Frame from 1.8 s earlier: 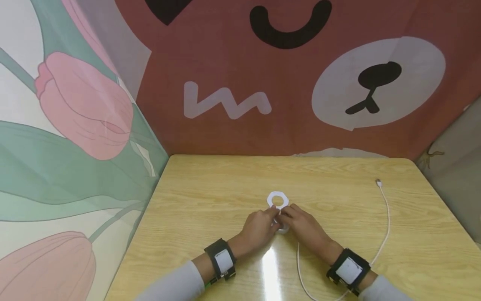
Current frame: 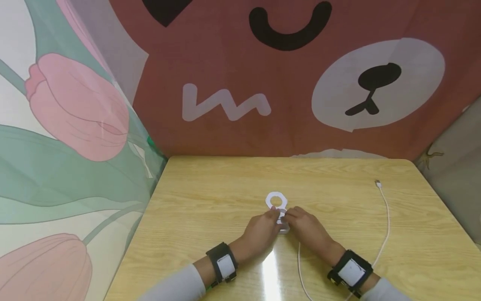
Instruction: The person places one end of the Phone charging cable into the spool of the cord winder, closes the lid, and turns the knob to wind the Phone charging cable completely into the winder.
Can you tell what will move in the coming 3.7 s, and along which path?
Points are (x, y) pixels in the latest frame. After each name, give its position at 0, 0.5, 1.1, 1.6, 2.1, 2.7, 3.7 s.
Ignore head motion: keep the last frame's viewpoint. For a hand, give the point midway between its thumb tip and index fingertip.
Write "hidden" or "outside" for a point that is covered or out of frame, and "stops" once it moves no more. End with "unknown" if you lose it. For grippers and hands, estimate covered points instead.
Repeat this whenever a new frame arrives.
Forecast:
white phone charging cable: (377, 257) (378, 258) (378, 258) (377, 258) (379, 260) (384, 265) hidden

